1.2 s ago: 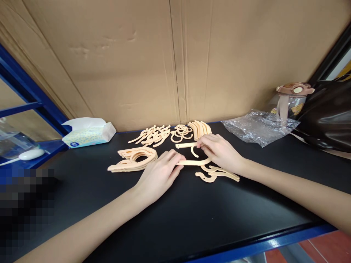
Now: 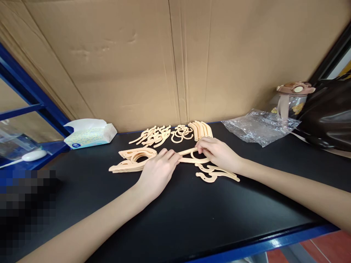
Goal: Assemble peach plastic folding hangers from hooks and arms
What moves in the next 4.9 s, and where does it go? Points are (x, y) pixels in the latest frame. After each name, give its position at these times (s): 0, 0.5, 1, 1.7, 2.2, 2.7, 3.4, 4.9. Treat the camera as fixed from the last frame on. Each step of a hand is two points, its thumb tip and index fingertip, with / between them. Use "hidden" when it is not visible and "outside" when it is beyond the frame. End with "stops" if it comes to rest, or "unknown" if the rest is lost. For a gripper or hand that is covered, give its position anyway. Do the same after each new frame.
peach folding hanger body with hook: (196, 156) (198, 157) (199, 157) (198, 158) (198, 158) (199, 159) (196, 158) (200, 148)
small peach notched hanger arm: (214, 169) (214, 169) (214, 169) (211, 167) (209, 166) (196, 157) (172, 159) (178, 160)
left hand: (177, 160)/(178, 161) (181, 163)/(184, 165) (181, 164)/(185, 164) (187, 173)/(194, 169) (188, 174)/(192, 173) (192, 174)/(190, 171) (175, 154)/(175, 164) (179, 163)/(174, 173)

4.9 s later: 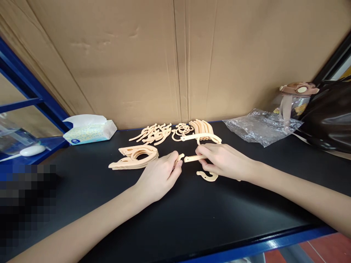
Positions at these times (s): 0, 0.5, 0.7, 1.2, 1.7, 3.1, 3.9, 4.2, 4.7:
small peach notched hanger arm: (179, 158) (179, 157) (181, 160) (182, 164) (181, 165) hidden hidden (178, 171) hidden
left hand: (180, 161)/(175, 171) (179, 161)/(176, 168) (180, 163)/(177, 170) (187, 168)/(177, 170) (186, 169)/(175, 168) (184, 169)/(175, 171) (187, 173)/(179, 171) (185, 173)/(181, 169) (186, 170)/(186, 171)
right hand: (205, 158)/(205, 161) (198, 159)/(201, 160) (197, 160)/(202, 160) (196, 163)/(202, 162) (197, 165)/(202, 164) (199, 166)/(203, 167) (198, 167)/(201, 167) (197, 163)/(201, 163) (197, 171)/(199, 165)

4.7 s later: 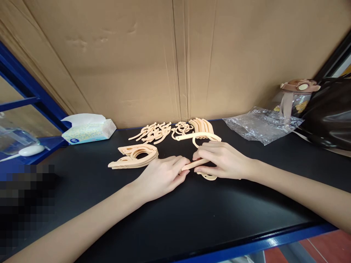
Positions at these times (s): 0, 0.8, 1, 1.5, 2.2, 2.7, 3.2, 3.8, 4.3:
peach folding hanger body with hook: (201, 148) (207, 150) (207, 150) (208, 154) (208, 154) (201, 150) (195, 160) (185, 170) (180, 171)
small peach notched hanger arm: hidden hidden hidden (195, 162) (193, 169) (191, 155) (185, 153) stops
left hand: (186, 169)/(186, 170) (180, 175)/(189, 171) (177, 178)/(191, 173) (182, 162)/(190, 151) (195, 186)/(186, 179) (182, 160)/(180, 160) (178, 154)/(178, 141) (180, 162)/(183, 146) (176, 161)/(178, 161)
right hand: (197, 170)/(198, 164) (206, 136)/(200, 135) (207, 137)/(200, 135) (205, 138)/(201, 135) (205, 139)/(201, 136) (202, 145)/(201, 149) (195, 161)/(194, 162) (194, 180)/(186, 170) (196, 172)/(188, 166)

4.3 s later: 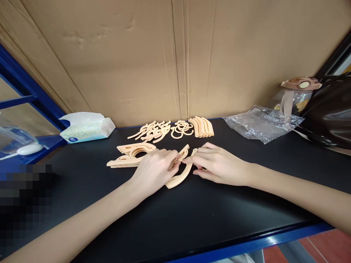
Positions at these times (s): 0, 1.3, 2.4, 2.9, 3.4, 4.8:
peach folding hanger body with hook: (179, 170) (177, 168) (181, 165) (184, 165) (182, 161) (185, 162)
small peach notched hanger arm: (182, 153) (185, 158) (190, 156) (191, 157) (191, 153) (189, 154)
small peach notched hanger arm: hidden (221, 169) (211, 163) (214, 163) (218, 163) (226, 177)
left hand: (175, 160)/(177, 160) (176, 164)/(180, 165) (187, 169)/(189, 162) (188, 172)/(189, 175) (187, 171)/(186, 176) (188, 169)/(185, 173)
right hand: (195, 171)/(187, 165) (198, 165)/(209, 160) (210, 165)/(212, 164) (204, 163)/(207, 165) (213, 166)/(216, 165) (210, 153)/(201, 159)

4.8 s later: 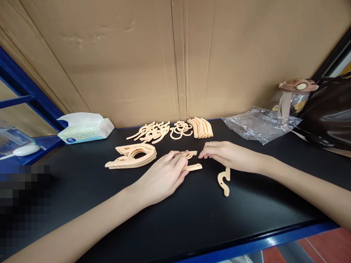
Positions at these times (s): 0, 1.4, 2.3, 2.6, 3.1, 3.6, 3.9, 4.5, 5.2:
peach folding hanger body with hook: (184, 163) (183, 158) (183, 158) (183, 160) (183, 163) (185, 162) (183, 168) (181, 170) (179, 174)
small peach notched hanger arm: (189, 155) (188, 153) (188, 152) (190, 154) (192, 158) (191, 158) (185, 153) stops
small peach notched hanger arm: (225, 178) (206, 156) (202, 159) (204, 161) (204, 166) (207, 167) (212, 166) (207, 157) (208, 164)
left hand: (188, 170)/(185, 173) (186, 165)/(183, 169) (186, 167)/(185, 170) (187, 170)/(187, 170) (188, 172)/(189, 170) (189, 170)/(190, 168) (186, 167)/(188, 166) (185, 167)/(187, 163) (178, 160)/(184, 159)
right hand: (210, 154)/(200, 160) (205, 159)/(208, 164) (200, 162)/(211, 169) (198, 166)/(208, 170) (201, 169)/(206, 169) (200, 174)/(209, 168) (208, 169)/(217, 172) (213, 165)/(213, 173) (207, 184)/(210, 170)

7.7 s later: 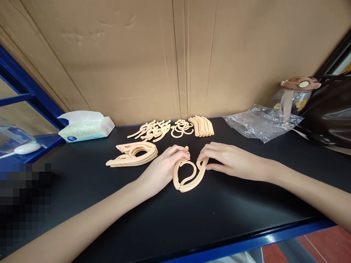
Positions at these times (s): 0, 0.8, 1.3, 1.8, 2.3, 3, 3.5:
peach folding hanger body with hook: (188, 175) (196, 174) (204, 175) (203, 169) (200, 161) (200, 158) (197, 160)
small peach notched hanger arm: hidden (188, 165) (194, 168) (193, 172) (190, 166) (190, 167) (186, 169)
small peach notched hanger arm: (197, 169) (202, 170) (209, 166) (196, 160) (192, 153) (185, 153) (184, 154)
left hand: (182, 161)/(191, 162) (182, 165)/(193, 162) (185, 169)/(195, 159) (195, 181)/(196, 150) (191, 174)/(190, 146) (192, 178)/(192, 147) (195, 180)/(194, 144)
right hand: (206, 167)/(200, 165) (209, 158)/(199, 151) (206, 154)/(200, 146) (203, 167)/(194, 158) (205, 147)/(203, 146) (204, 151)/(207, 156) (202, 154)/(202, 160)

